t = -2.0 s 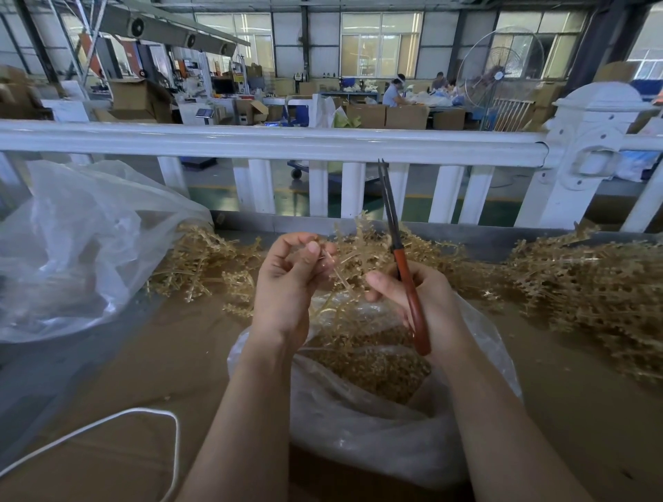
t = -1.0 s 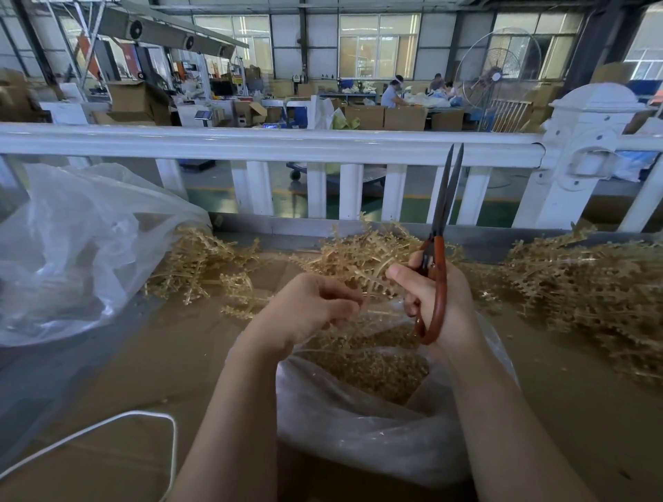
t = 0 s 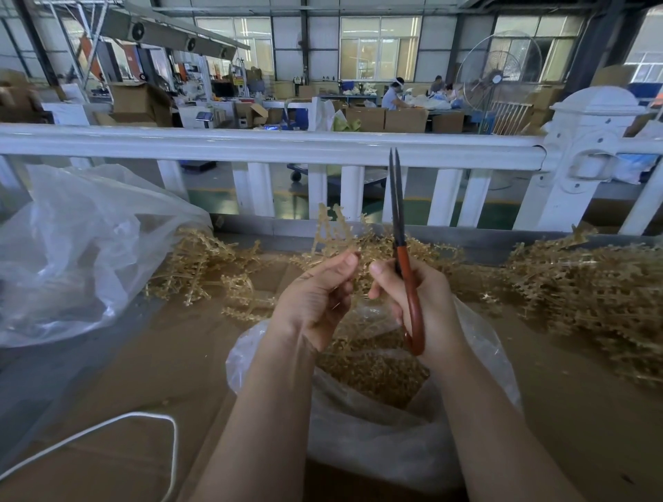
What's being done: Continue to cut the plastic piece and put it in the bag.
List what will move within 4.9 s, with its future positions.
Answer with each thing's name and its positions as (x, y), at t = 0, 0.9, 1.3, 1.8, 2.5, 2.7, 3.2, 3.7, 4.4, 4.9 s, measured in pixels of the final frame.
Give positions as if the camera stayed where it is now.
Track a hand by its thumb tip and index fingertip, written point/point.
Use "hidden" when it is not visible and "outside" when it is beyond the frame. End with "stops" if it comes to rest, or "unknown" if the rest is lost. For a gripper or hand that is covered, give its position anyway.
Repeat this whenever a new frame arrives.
red-handled scissors: (401, 249) (388, 254) (377, 273) (369, 281) stops
gold plastic leaf sprig: (347, 252) (351, 265) (325, 274) (320, 271) (320, 266) (320, 266) (323, 267) (328, 267) stops
left hand: (361, 262)/(361, 256) (362, 273)/(362, 276) (331, 260)/(334, 261) (333, 259)/(336, 260) (326, 259)/(330, 258) (324, 256)/(331, 256) (323, 258)/(331, 265) (327, 261)/(336, 263) (327, 269)/(336, 270) (332, 269)/(341, 272)
right hand: (374, 266)/(372, 275) (361, 274)/(364, 279) (348, 295)/(373, 287) (342, 308)/(365, 286) (339, 309)/(361, 290) (340, 309)/(361, 290) (341, 306)/(363, 284) stops

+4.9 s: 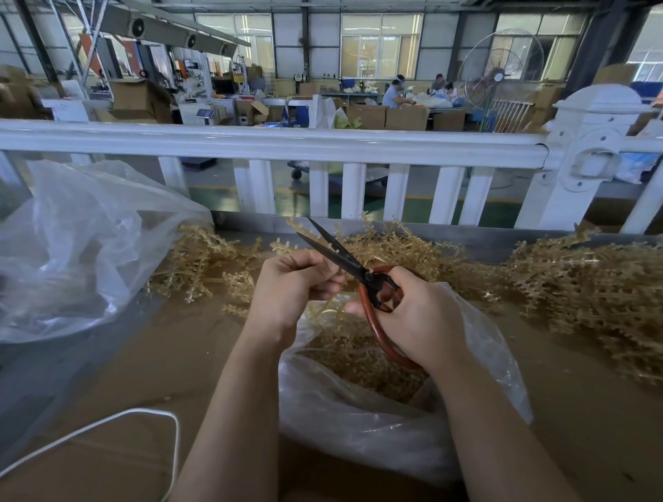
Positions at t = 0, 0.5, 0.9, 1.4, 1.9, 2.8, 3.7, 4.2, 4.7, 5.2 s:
red-handled scissors: (370, 278) (370, 282) (375, 274) (381, 264) (392, 259) (370, 278) (367, 278) (371, 279) stops
gold plastic leaf sprig: (334, 265) (333, 264) (340, 265) (354, 267) (357, 267) (336, 269) (333, 270) (337, 272) (339, 273) (333, 274)
left hand: (334, 267)/(343, 270) (335, 265)/(338, 263) (341, 270)/(344, 272) (360, 279)/(362, 282) (348, 256)/(348, 265) (325, 248)/(338, 257) (324, 250)/(334, 260) (332, 261)/(341, 266) (333, 257)/(342, 261) (328, 255)/(337, 260)
right hand: (343, 302)/(368, 285) (341, 305)/(366, 301) (357, 290)/(368, 299) (361, 281)/(366, 286) (372, 278)/(374, 289) (342, 303)/(367, 287) (341, 303)/(365, 288) (345, 303)/(371, 287) stops

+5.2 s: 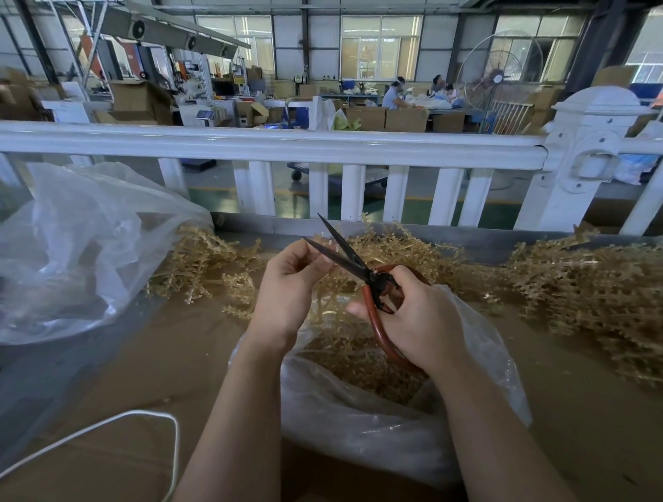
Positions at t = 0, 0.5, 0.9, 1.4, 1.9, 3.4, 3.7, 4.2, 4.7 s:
red-handled scissors: (374, 278) (372, 279) (372, 280) (370, 279) (372, 279) (374, 274) (389, 263) (407, 255) (431, 247)
gold plastic leaf sprig: (334, 275) (334, 279) (336, 277) (337, 278) (338, 279) (339, 280) (351, 274) (360, 272) (369, 260)
left hand: (329, 256)/(337, 261) (334, 265)/(343, 266) (331, 269)/(341, 272) (335, 271)/(343, 274) (327, 258)/(342, 255) (328, 256)/(334, 265) (340, 254)/(341, 269) (360, 256)/(322, 230) (363, 280)/(360, 277)
right hand: (347, 304)/(373, 289) (345, 307)/(374, 289) (345, 304)/(373, 290) (346, 302)/(371, 287) (346, 303)/(370, 288) (348, 296)/(370, 293) (363, 278)/(374, 282) (379, 273)/(383, 278) (396, 262)/(393, 268)

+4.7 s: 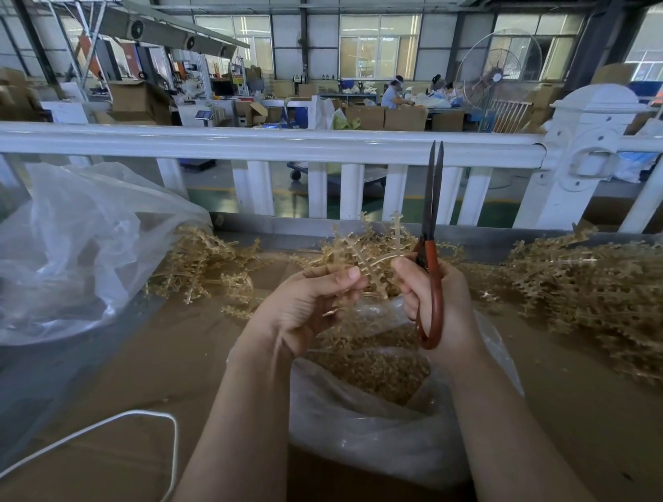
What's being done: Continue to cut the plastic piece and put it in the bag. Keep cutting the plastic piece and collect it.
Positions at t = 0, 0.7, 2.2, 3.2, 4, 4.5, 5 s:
red-handled scissors: (429, 245) (416, 247) (367, 282) stops
gold plastic leaf sprig: (368, 259) (359, 252) (318, 254) stops
left hand: (361, 279)/(359, 275) (354, 267)/(348, 257) (327, 270)/(328, 258) (325, 267)/(321, 255) (328, 269)/(331, 265) (326, 264)/(324, 262) (327, 266)/(333, 264)
right hand: (394, 260)/(391, 266) (388, 259)/(390, 275) (341, 307)/(369, 288) (344, 303)/(364, 286) (342, 301)/(370, 289) stops

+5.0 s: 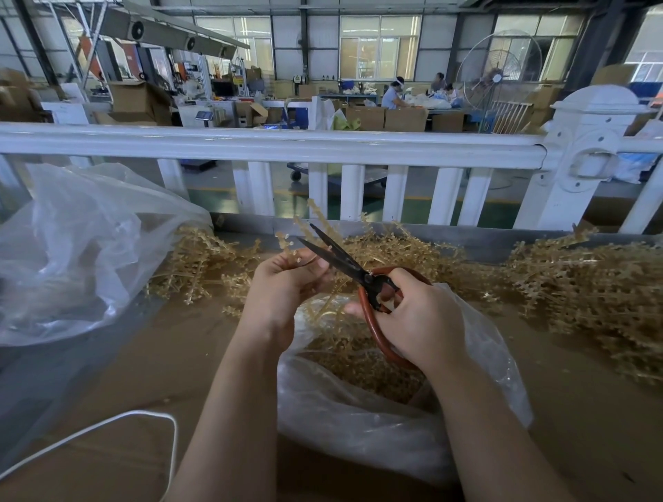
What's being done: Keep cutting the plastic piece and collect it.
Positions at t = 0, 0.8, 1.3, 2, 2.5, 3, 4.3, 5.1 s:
gold plastic leaf sprig: (320, 257) (318, 257) (314, 262) (334, 259) (338, 269) (340, 271) (336, 270) (346, 275)
left hand: (327, 266)/(332, 264) (327, 263)/(327, 260) (314, 269)/(317, 245) (338, 261)/(335, 254) (332, 267)/(324, 266) (334, 271)/(331, 267) (332, 265)/(336, 263) (345, 272)/(347, 270)

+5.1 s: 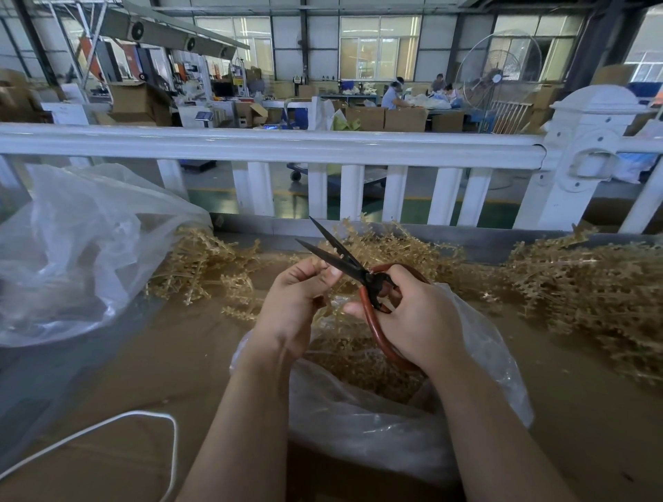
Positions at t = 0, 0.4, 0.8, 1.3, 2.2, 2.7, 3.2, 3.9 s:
gold plastic leaf sprig: (344, 276) (343, 277) (336, 286) (334, 284) (328, 294) stops
left hand: (343, 273)/(345, 271) (342, 273)/(343, 271) (340, 261)/(335, 272) (330, 268)/(333, 265) (329, 280)/(336, 273) (325, 278)/(334, 274) (324, 278)/(333, 271) (328, 276)/(332, 278)

